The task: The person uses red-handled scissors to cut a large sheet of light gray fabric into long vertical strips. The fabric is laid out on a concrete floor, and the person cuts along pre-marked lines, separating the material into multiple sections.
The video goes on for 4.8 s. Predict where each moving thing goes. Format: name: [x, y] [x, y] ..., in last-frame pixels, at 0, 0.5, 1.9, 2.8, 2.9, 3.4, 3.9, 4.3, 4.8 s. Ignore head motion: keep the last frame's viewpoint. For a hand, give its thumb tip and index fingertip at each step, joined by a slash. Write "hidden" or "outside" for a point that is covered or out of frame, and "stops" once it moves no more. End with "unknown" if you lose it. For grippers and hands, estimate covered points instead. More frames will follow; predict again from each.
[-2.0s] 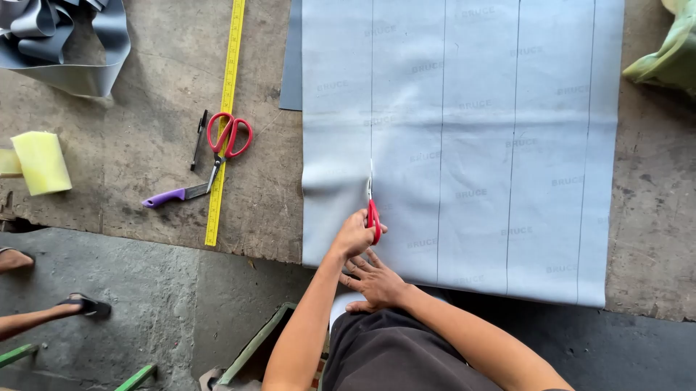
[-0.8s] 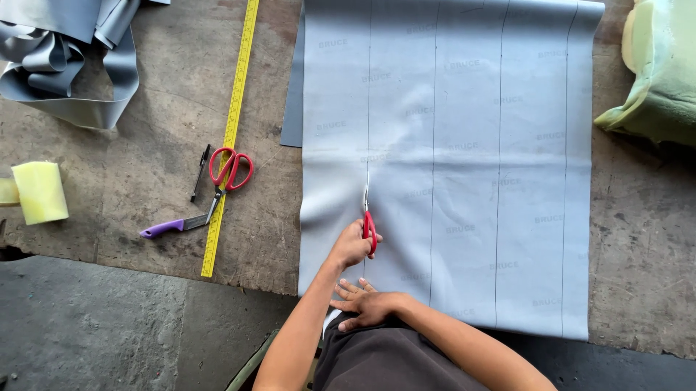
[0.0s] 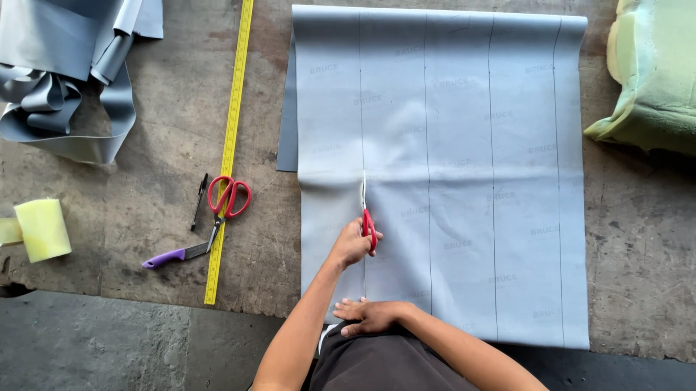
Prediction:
red-handled scissors: [368, 220] [366, 203] [365, 150] [365, 122] [366, 118] [367, 98] [367, 90] [367, 75] [368, 61]
left hand: [370, 244]/[375, 226] [368, 224]/[371, 210] [372, 168]/[373, 164] [366, 143]/[370, 137] [366, 138]/[372, 133] [365, 118]/[373, 115] [365, 105]/[370, 104] [367, 95]/[370, 90] [369, 80]/[366, 77]
right hand: [345, 333]/[334, 313] [342, 273]/[346, 280] [335, 250]/[348, 273] stops

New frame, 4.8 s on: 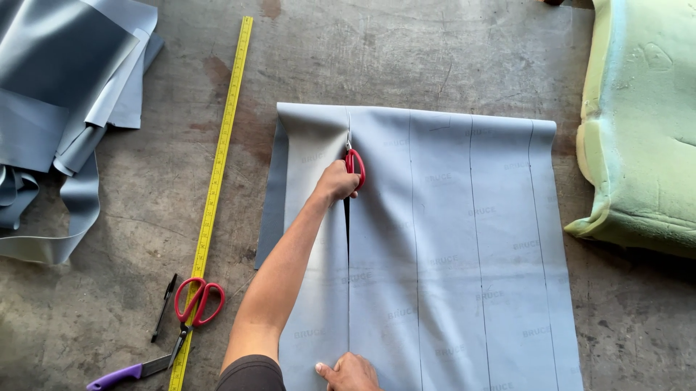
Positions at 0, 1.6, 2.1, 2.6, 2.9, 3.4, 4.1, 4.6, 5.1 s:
red-handled scissors: [353, 164] [313, 251] [299, 284] [286, 315] [296, 315] [268, 263] outside outside outside
light gray marked fabric sheet: [420, 263] [408, 252] [408, 252] [408, 252] [427, 257] [421, 217] [449, 252] [448, 295] hidden
left hand: [354, 182]/[351, 180] [323, 261]/[322, 259] unknown

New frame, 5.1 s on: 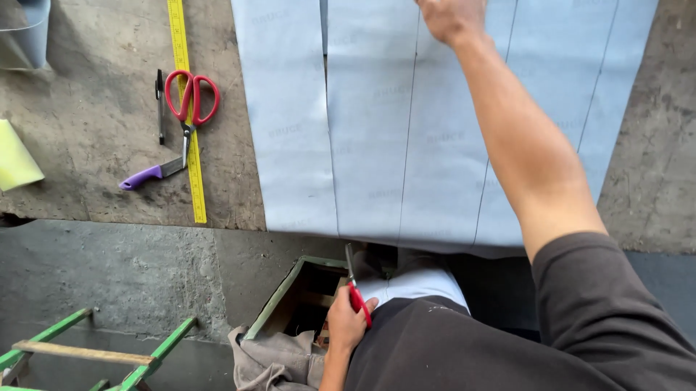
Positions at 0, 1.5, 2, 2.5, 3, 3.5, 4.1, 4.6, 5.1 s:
red-handled scissors: [356, 293] [393, 296] [396, 295] [396, 292] [396, 292] [397, 295] [402, 292] [402, 287] [403, 279]
light gray marked fabric sheet: hidden [463, 140] [463, 132] [463, 129] [460, 127] [462, 128] [468, 169] [470, 155] [466, 139]
left hand: [373, 301]/[354, 295] [400, 322]/[394, 296] [399, 320]/[395, 294] [400, 313]/[397, 292] [401, 311]/[399, 293] [404, 316]/[405, 310] [410, 309]/[413, 303] [407, 306]/[408, 299] [412, 297]/[407, 287]

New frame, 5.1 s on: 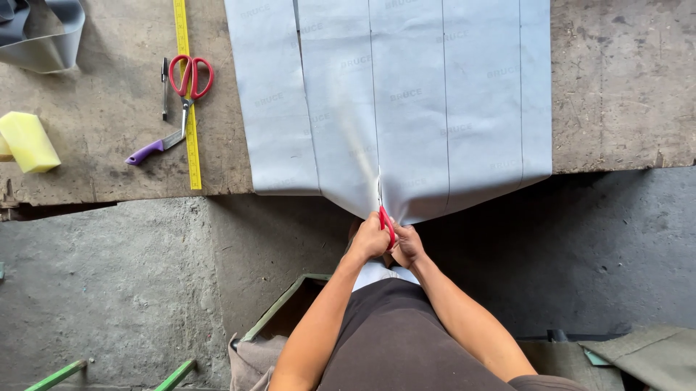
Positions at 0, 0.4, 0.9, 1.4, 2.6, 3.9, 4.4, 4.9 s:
red-handled scissors: [384, 217] [385, 208] [384, 190] [384, 174] [383, 152] [385, 129] [385, 118] [384, 102]
light gray marked fabric sheet: [428, 100] [429, 93] [426, 81] [428, 75] [415, 24] [425, 26] [424, 5] outside
left hand: [393, 230]/[390, 228] [389, 221]/[387, 219] [392, 205]/[391, 202] [390, 189]/[390, 189] [390, 162]/[389, 163] [394, 144]/[395, 144] [388, 127]/[390, 127] [390, 110]/[389, 113]
right hand: [389, 220]/[385, 225] [389, 223]/[389, 226] [386, 221]/[383, 221] [388, 217]/[380, 217] [399, 193]/[406, 199] [392, 171]/[410, 174] [384, 165]/[410, 166] [414, 113]/[423, 118]

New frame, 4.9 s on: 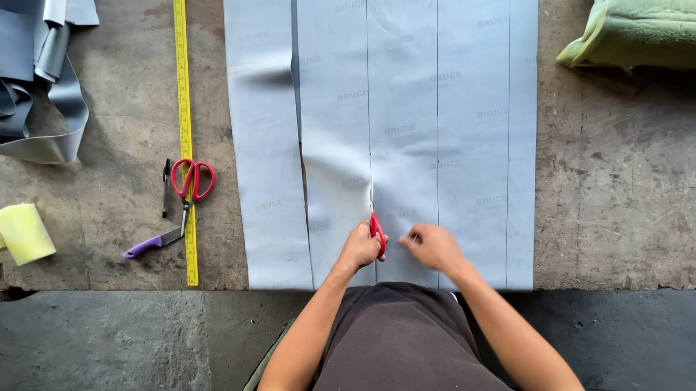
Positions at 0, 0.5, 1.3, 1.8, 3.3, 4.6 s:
red-handled scissors: [375, 226] [374, 207] [374, 178] [373, 166] [373, 114] [372, 73]
light gray marked fabric sheet: [419, 139] [417, 124] [418, 104] [417, 103] [415, 100] [414, 87]
left hand: [381, 237]/[380, 234] [379, 222]/[380, 220] [378, 192]/[379, 192] [377, 178]/[375, 175] [376, 126]/[374, 130] [370, 96]/[371, 90]
right hand: [403, 240]/[412, 240] [481, 147]/[507, 136] [480, 146]/[507, 136] [479, 146]/[505, 135] [488, 145]/[506, 134] [308, 229]/[306, 182]

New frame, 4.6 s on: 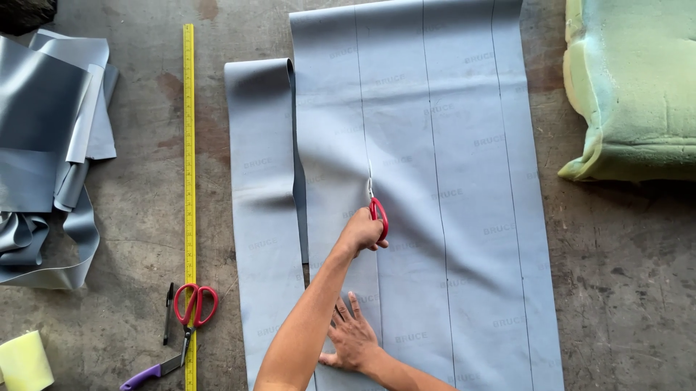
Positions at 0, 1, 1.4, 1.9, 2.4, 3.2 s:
red-handled scissors: [376, 210] [375, 177] [376, 171] [377, 161] [377, 151] [375, 128]
light gray marked fabric sheet: [420, 206] [424, 192] [425, 190] stops
left hand: [375, 231]/[376, 228] [376, 199]/[376, 198] [377, 192]/[380, 193] [376, 183]/[379, 180] [375, 170]/[376, 169] [372, 149]/[378, 146]
right hand: [315, 357]/[313, 308] [313, 355]/[311, 305] [313, 355]/[312, 306] [313, 354]/[316, 313] [313, 350]/[314, 305] [310, 344]/[313, 304]

